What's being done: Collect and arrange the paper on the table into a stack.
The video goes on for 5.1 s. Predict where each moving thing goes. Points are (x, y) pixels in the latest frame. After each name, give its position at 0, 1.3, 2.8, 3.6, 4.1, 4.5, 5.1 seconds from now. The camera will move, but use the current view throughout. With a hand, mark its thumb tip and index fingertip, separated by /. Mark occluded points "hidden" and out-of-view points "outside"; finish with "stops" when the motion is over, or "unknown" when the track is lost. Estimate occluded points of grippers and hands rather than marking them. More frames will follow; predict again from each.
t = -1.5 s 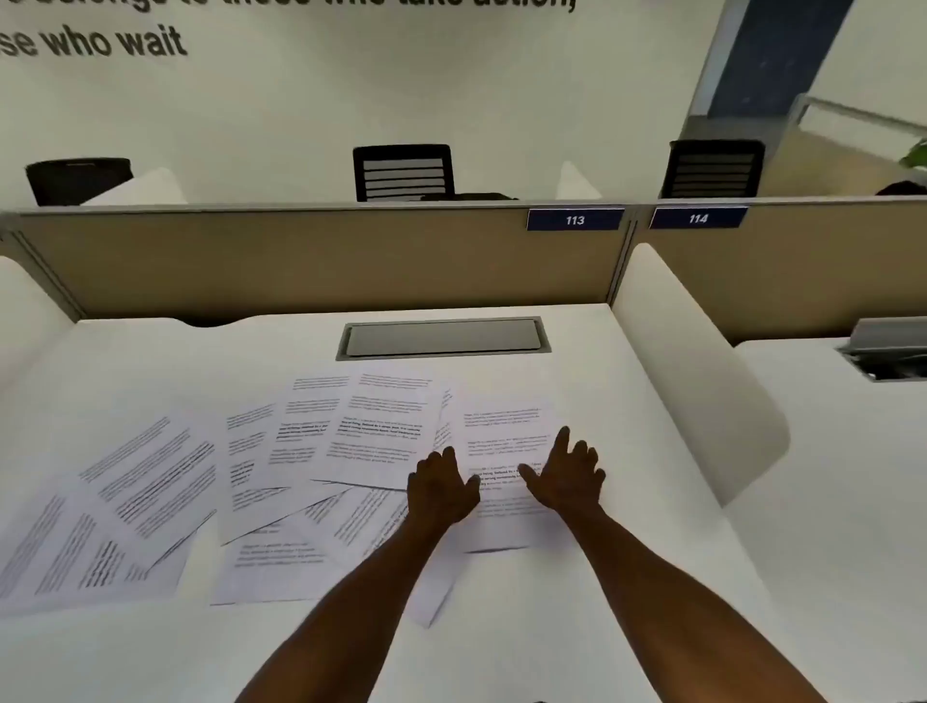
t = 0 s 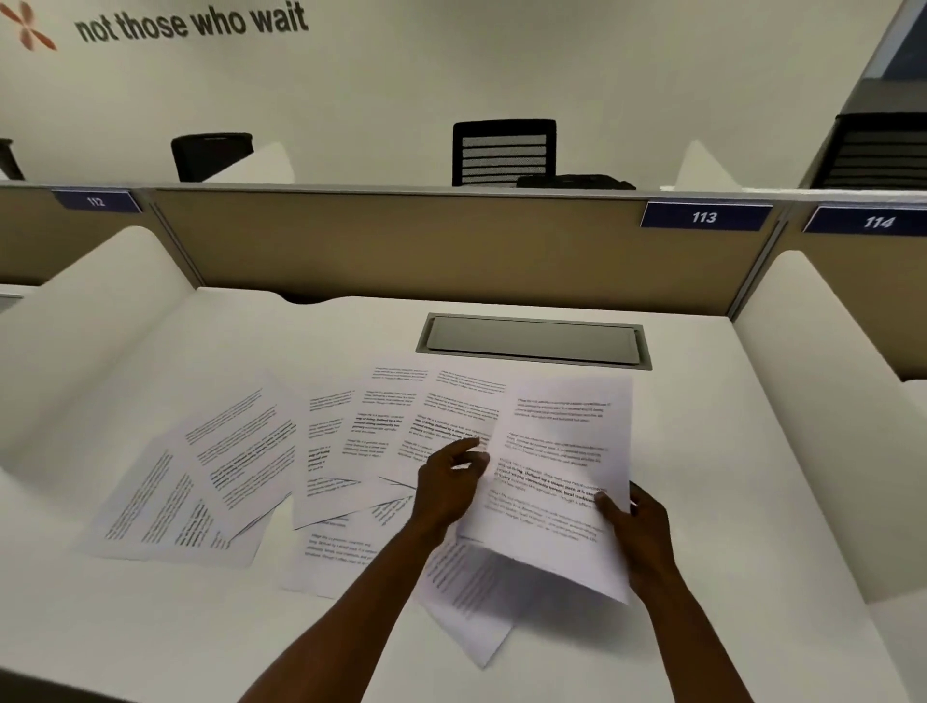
stack of printed paper: (553, 478) (457, 471) (534, 502) (545, 520) (471, 402) (413, 450) (408, 445)
printed paper sheet: (377, 417) (377, 417) (377, 417) (377, 417) (377, 417) (346, 420) hidden
left hand: (484, 455)/(479, 439) (418, 466)/(415, 437) (498, 532)/(487, 507) (481, 528)/(475, 510) (340, 462)/(313, 448) (336, 478)/(325, 452) (336, 477)/(335, 456)
right hand: (595, 497)/(600, 479) (492, 472)/(502, 461) (558, 478)/(594, 460) (576, 505)/(580, 464) (495, 429)/(502, 402) (440, 444)/(458, 425) (429, 440)/(447, 418)

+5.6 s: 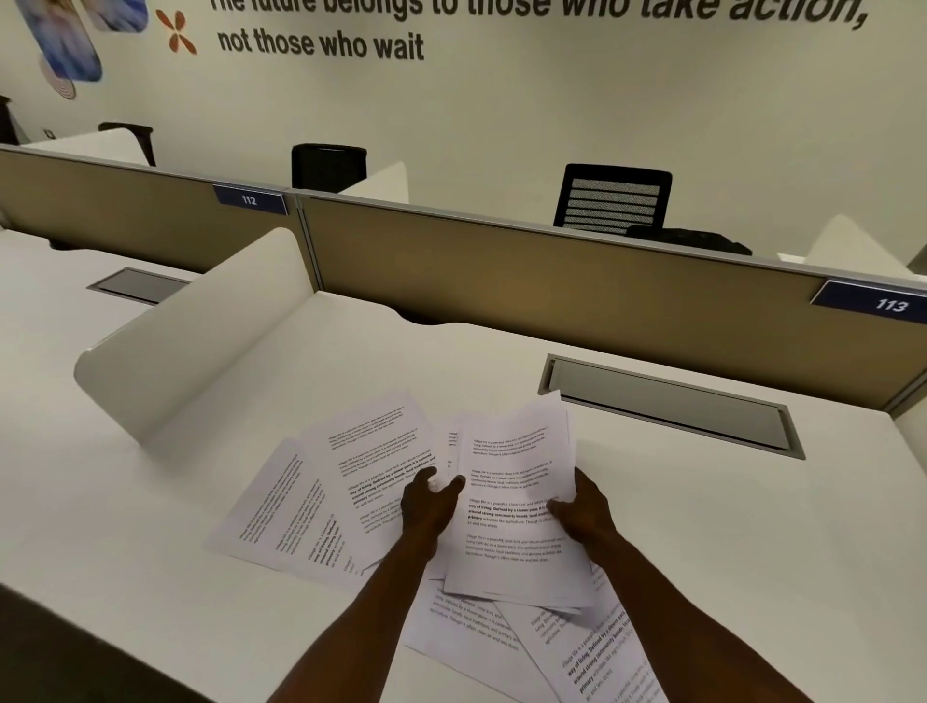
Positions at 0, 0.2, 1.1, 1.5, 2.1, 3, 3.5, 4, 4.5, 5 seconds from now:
stack of printed paper: (517, 504) (513, 509) (611, 570) (616, 634) (608, 631) (688, 651) (724, 664) (790, 676) (711, 505) (590, 541)
printed paper sheet: (489, 472) (489, 472) (489, 472) (489, 472) (489, 472) (536, 531) (567, 524) (586, 527) (586, 527) (507, 488)
left hand: (464, 476)/(437, 467) (464, 471)/(436, 464) (559, 579)/(540, 520) (577, 636)/(539, 602) (563, 611)/(537, 585) (654, 656)/(640, 610) (663, 635)/(668, 608) (718, 637)/(701, 565) (632, 521)/(624, 487) (559, 529)/(528, 518)
right hand: (548, 502)/(557, 469) (541, 508)/(554, 475) (653, 538)/(646, 511) (657, 602)/(657, 584) (643, 594)/(658, 575) (715, 623)/(718, 613) (774, 650)/(765, 638) (864, 663)/(846, 620) (781, 521)/(788, 483) (617, 506)/(627, 492)

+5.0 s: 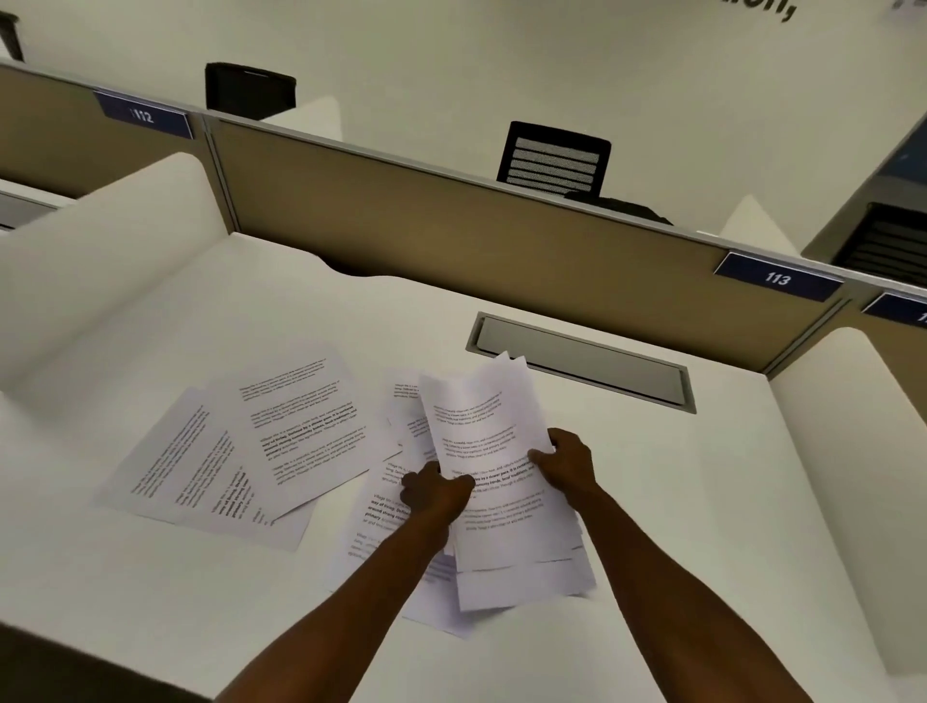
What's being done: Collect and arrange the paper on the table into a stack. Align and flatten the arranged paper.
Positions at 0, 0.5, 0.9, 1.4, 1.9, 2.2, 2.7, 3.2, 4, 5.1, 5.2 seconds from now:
stack of printed paper: (503, 486) (495, 480) (497, 484) (471, 473) (331, 432) (323, 447) (315, 451) (323, 443) (308, 450) (274, 451) (271, 451)
printed paper sheet: (185, 468) (185, 468) (185, 468) (185, 468) (185, 468) (185, 468) (185, 468) (185, 468) (178, 463) (166, 419) (165, 416)
left hand: (473, 475)/(446, 466) (467, 466)/(446, 459) (466, 467)/(430, 431) (415, 464)/(417, 430) (281, 428)/(274, 424) (283, 461)/(250, 440) (283, 428)/(247, 429) (271, 426)/(235, 405) (191, 467)/(123, 465) (225, 429)/(178, 415) (232, 424)/(184, 404)
right hand: (529, 453)/(540, 440) (515, 464)/(539, 430) (520, 459)/(533, 442) (513, 457)/(514, 447) (364, 412)/(363, 402) (344, 424)/(348, 400) (346, 444)/(337, 398) (325, 418)/(364, 383) (337, 425)/(371, 391) (295, 446)/(328, 400) (292, 447)/(322, 397)

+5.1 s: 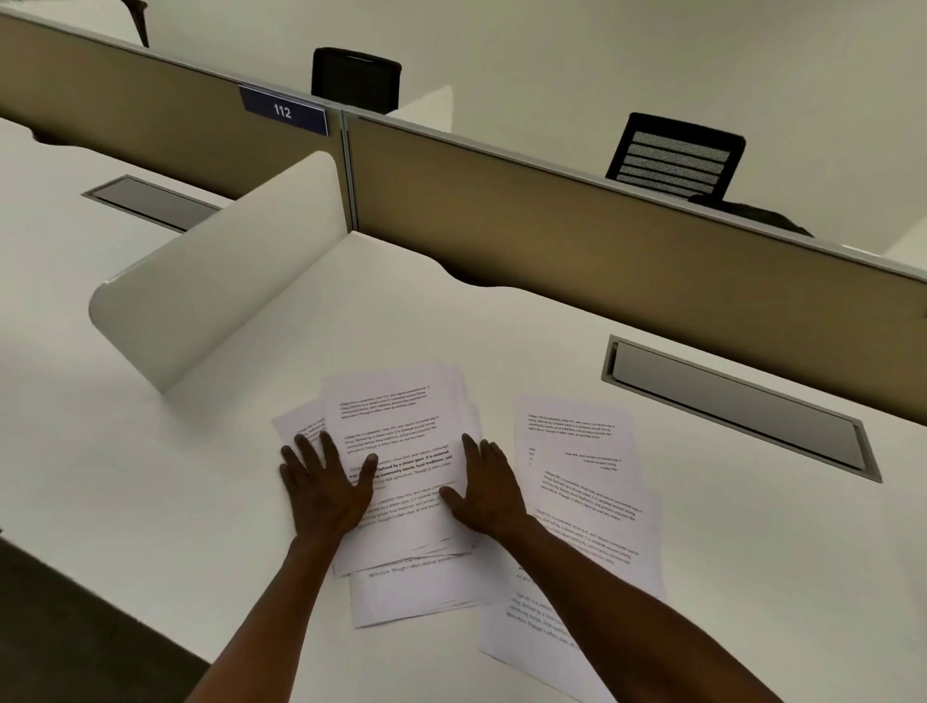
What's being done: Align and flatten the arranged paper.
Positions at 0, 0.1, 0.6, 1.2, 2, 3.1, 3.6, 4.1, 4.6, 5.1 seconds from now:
printed paper sheet: (565, 609) (565, 609) (565, 609) (585, 585) (610, 545) (597, 520) (600, 488) (465, 427) hidden hidden
left hand: (371, 458)/(321, 434) (378, 453)/(328, 424) (407, 455)/(362, 411) (567, 583)/(558, 516) (586, 576)/(552, 484) (570, 577)/(553, 485) (550, 485)/(505, 444) (413, 432)/(411, 416) (381, 465)/(340, 450) (369, 434)/(331, 434)
right hand: (442, 485)/(471, 434) (440, 486)/(466, 430) (521, 463)/(557, 431) (609, 523)/(670, 501) (670, 551)/(700, 499) (623, 498)/(638, 498) (612, 458)/(611, 427) (506, 403)/(507, 379) (441, 455)/(474, 430) (443, 456)/(482, 427)

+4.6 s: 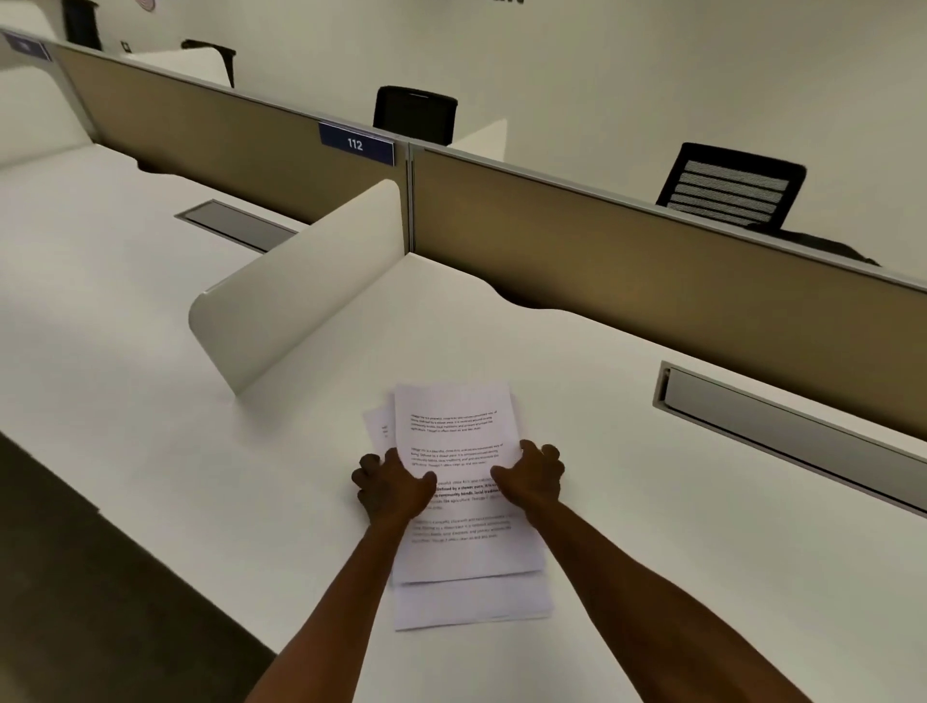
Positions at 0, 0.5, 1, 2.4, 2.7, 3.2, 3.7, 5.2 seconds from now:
stack of printed paper: (463, 490) (467, 492) (458, 505) (507, 483) (524, 459) (582, 398) (574, 455) (582, 456)
left hand: (435, 474)/(395, 457) (425, 443)/(388, 441) (424, 464)/(391, 446) (471, 456)/(464, 428) (491, 447)/(495, 424) (532, 408)/(536, 385) (540, 449)/(533, 422) (541, 446)/(527, 416)
right hand: (492, 469)/(524, 446) (494, 469)/(532, 444) (507, 477)/(522, 469) (554, 462)/(553, 435) (574, 440)/(569, 422) (647, 398)/(647, 383) (627, 465)/(632, 446) (627, 470)/(639, 449)

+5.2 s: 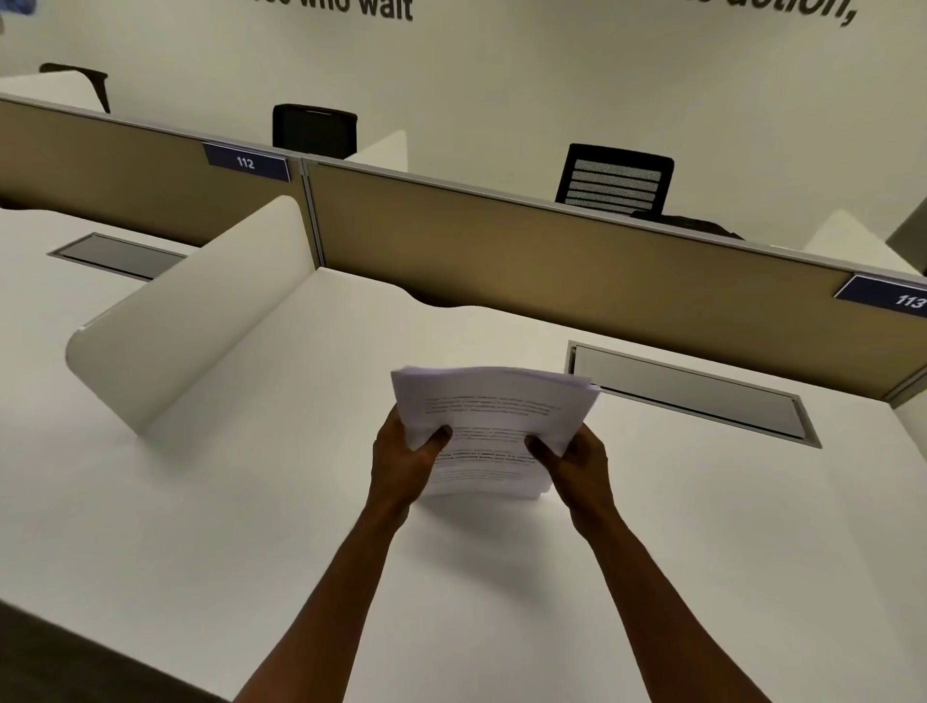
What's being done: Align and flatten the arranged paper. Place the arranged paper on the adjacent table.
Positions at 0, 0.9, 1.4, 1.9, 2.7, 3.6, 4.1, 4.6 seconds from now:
stack of printed paper: (490, 432) (495, 426) (501, 446) (502, 454) (507, 467) (500, 476) (529, 429) (507, 428)
left hand: (448, 427)/(434, 403) (438, 422)/(397, 383) (448, 392)/(445, 389) (428, 433)/(428, 427) (429, 441)/(428, 434) (426, 457)/(421, 447) (423, 409)/(367, 358) (473, 393)/(476, 392)
right hand: (530, 437)/(539, 417) (549, 446)/(541, 428) (552, 429)/(546, 425) (573, 466)/(575, 441) (581, 464)/(582, 448) (563, 486)/(573, 466) (595, 415)/(592, 400) (569, 404)/(574, 392)

